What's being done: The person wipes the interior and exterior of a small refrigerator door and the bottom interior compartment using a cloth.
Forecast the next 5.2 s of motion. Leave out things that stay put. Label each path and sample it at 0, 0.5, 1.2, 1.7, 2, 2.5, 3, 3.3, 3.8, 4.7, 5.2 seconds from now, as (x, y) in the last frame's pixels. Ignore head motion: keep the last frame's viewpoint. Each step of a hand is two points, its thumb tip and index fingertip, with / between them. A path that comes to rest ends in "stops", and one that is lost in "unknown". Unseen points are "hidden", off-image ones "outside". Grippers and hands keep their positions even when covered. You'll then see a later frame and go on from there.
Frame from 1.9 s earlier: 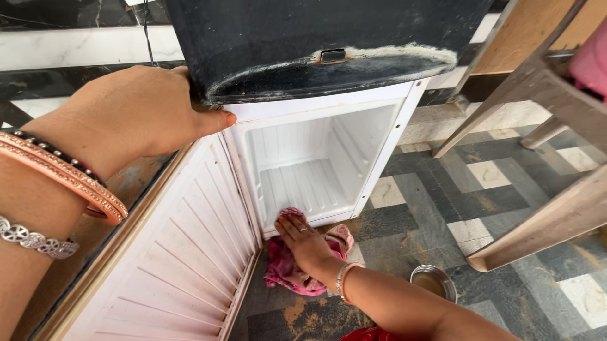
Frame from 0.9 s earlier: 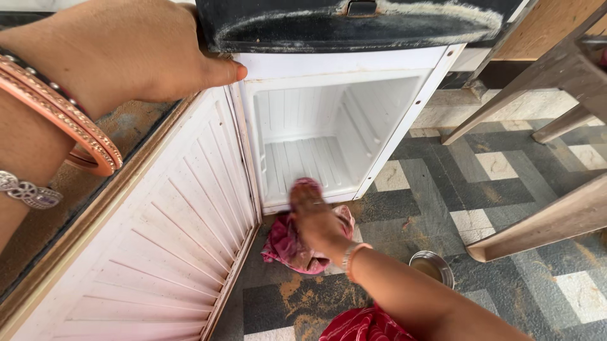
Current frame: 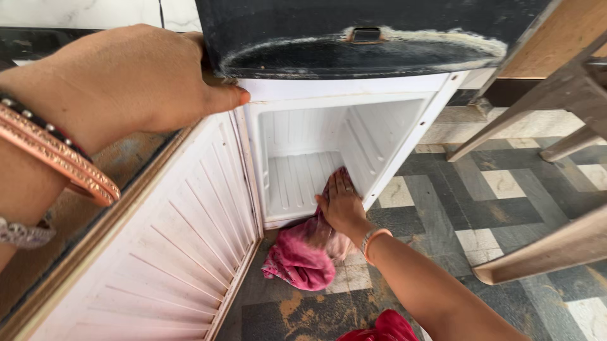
pink patterned cloth: (305, 251) (298, 249) (291, 240) (289, 254) (294, 257) (320, 268) (370, 282) (340, 282) (320, 264) (318, 275) (293, 252)
left hand: (236, 97)/(187, 79) (237, 98)/(187, 86) (237, 100)/(188, 76) (239, 103)/(186, 88) (241, 103)/(190, 76) (217, 98)/(200, 48) (369, 233)/(335, 186) (323, 275)/(332, 265) (286, 192)/(280, 194) (321, 209)/(291, 197) (359, 193)/(334, 190)
right hand: (317, 195)/(333, 174) (308, 192)/(321, 172) (295, 166)/(312, 152) (267, 186)/(276, 166) (274, 204)/(265, 197) (339, 241)/(327, 219) (377, 209)/(362, 202) (423, 219)/(399, 199) (444, 120)/(440, 88) (443, 100)/(443, 79) (465, 88)/(461, 72)

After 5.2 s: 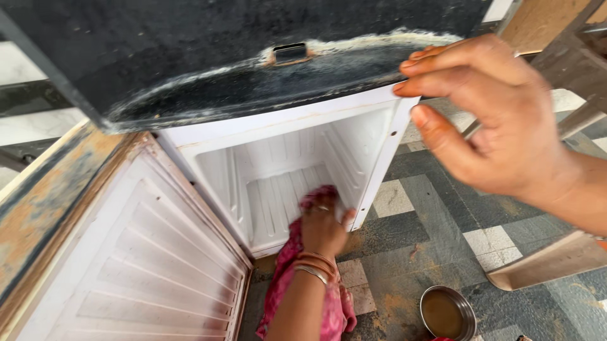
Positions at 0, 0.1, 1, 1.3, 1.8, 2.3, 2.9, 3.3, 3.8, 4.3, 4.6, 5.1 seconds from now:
pink patterned cloth: (289, 279) (323, 287) (319, 281) (322, 281) (291, 277) (330, 267) (309, 274) (336, 264) (313, 269) (320, 268) (309, 273) (333, 274)
left hand: (351, 206)/(326, 204) (328, 196)/(298, 184) (307, 190)/(290, 178) (331, 193)/(325, 181) (350, 221)/(344, 200) (327, 179)/(322, 165) (346, 207)/(353, 198) (319, 154)/(322, 141) (345, 202)/(359, 188) (379, 216)/(357, 191) (366, 196)/(342, 174) (335, 157)/(323, 132)
right hand: (414, 106)/(404, 90) (427, 103)/(414, 88) (414, 105)/(403, 94) (412, 101)/(403, 89) (418, 95)/(405, 88) (415, 103)/(403, 96) (416, 97)/(403, 93) (415, 98)/(402, 94) (413, 91)/(400, 88) (415, 103)/(406, 97) (418, 103)/(409, 95) (418, 85)/(409, 83)

